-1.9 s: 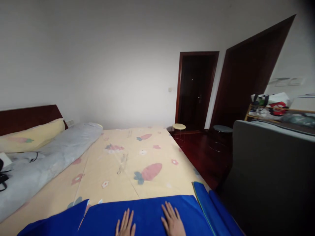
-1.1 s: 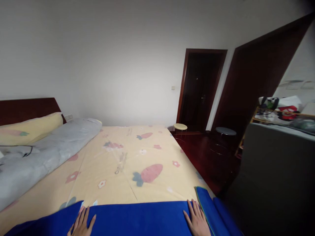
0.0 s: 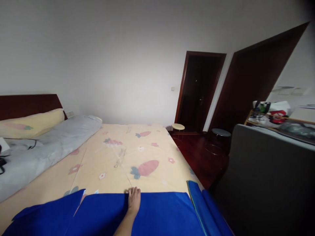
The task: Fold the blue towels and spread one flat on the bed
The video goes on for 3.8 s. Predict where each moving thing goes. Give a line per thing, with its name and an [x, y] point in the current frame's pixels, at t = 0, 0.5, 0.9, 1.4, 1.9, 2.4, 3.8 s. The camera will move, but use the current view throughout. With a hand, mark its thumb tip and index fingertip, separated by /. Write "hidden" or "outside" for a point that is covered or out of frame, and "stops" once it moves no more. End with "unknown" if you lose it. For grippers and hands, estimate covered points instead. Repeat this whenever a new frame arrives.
blue towel: [138, 215] [139, 217] [140, 235] [134, 230] [135, 213] [135, 207] [133, 218]
left hand: [139, 195]/[141, 190] [140, 184]/[138, 185] [124, 174]/[121, 178] [95, 181]/[91, 180] [93, 181]/[94, 173] [94, 176]/[93, 171] [91, 181]/[89, 183]
right hand: [134, 227]/[130, 221] [141, 218]/[140, 208] [178, 230]/[176, 220] [179, 179]/[174, 174] [176, 174]/[172, 165] [176, 167]/[174, 169] [173, 169]/[173, 175]

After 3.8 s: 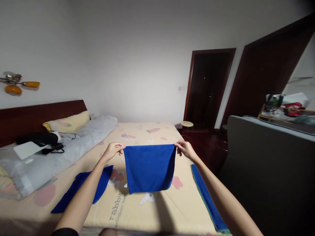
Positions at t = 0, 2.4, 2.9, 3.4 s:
blue towel: [150, 168] [155, 194] stops
left hand: [126, 147]/[124, 149] [128, 224]/[136, 216] unknown
right hand: [174, 143]/[175, 149] [184, 225]/[178, 219] unknown

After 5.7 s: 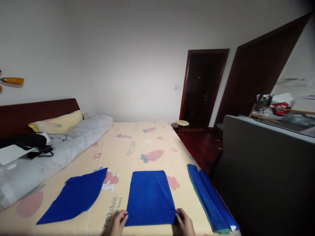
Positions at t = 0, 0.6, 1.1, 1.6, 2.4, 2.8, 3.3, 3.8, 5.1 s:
blue towel: [151, 197] [151, 199] [151, 198] [151, 198] [151, 202] [151, 201] [151, 202] [151, 202] [151, 204]
left hand: [128, 214]/[127, 215] [124, 220]/[130, 217] [146, 228]/[152, 215] [122, 231]/[132, 218] [123, 220]/[127, 213] [138, 225]/[145, 218] [125, 230]/[132, 217] [123, 226]/[130, 222] [128, 230]/[133, 215]
right hand: [175, 212]/[174, 214] [178, 218]/[174, 214] [157, 225]/[151, 218] [177, 228]/[170, 215] [178, 220]/[176, 219] [165, 226]/[160, 220] [181, 234]/[173, 221] [180, 226]/[175, 221] [178, 230]/[171, 217]

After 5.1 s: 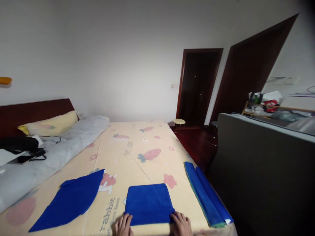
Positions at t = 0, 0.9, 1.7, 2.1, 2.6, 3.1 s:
blue towel: [149, 204] [148, 209] stops
left hand: [126, 231]/[131, 216] [123, 213]/[124, 208] [123, 228]/[130, 212] [122, 224]/[129, 214] [128, 215]/[133, 202] [129, 222]/[134, 207]
right hand: [176, 228]/[169, 216] [173, 207]/[173, 204] [178, 225]/[168, 209] [174, 215]/[169, 209] [169, 208]/[163, 200] [170, 216]/[164, 205]

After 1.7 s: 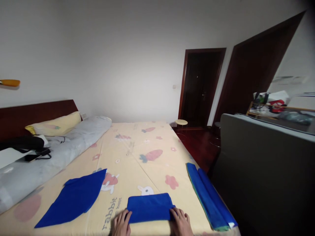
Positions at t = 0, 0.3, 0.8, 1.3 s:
left hand: [124, 227]/[131, 212] [123, 223]/[131, 214] [130, 214]/[135, 202] [131, 222]/[136, 207]
right hand: [179, 226]/[170, 209] [175, 216]/[170, 209] [170, 209]/[165, 201] [171, 217]/[165, 205]

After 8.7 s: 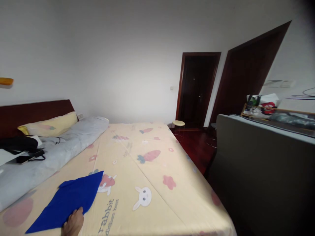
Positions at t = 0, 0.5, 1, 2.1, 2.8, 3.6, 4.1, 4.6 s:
blue towel: [70, 201] [96, 206] [124, 211] [153, 206] [151, 195] [151, 209] [151, 198] [150, 188]
left hand: [79, 212]/[84, 211] [125, 190]/[124, 194] [152, 202]/[151, 207] [129, 186]/[127, 191] [110, 174]/[112, 173] unknown

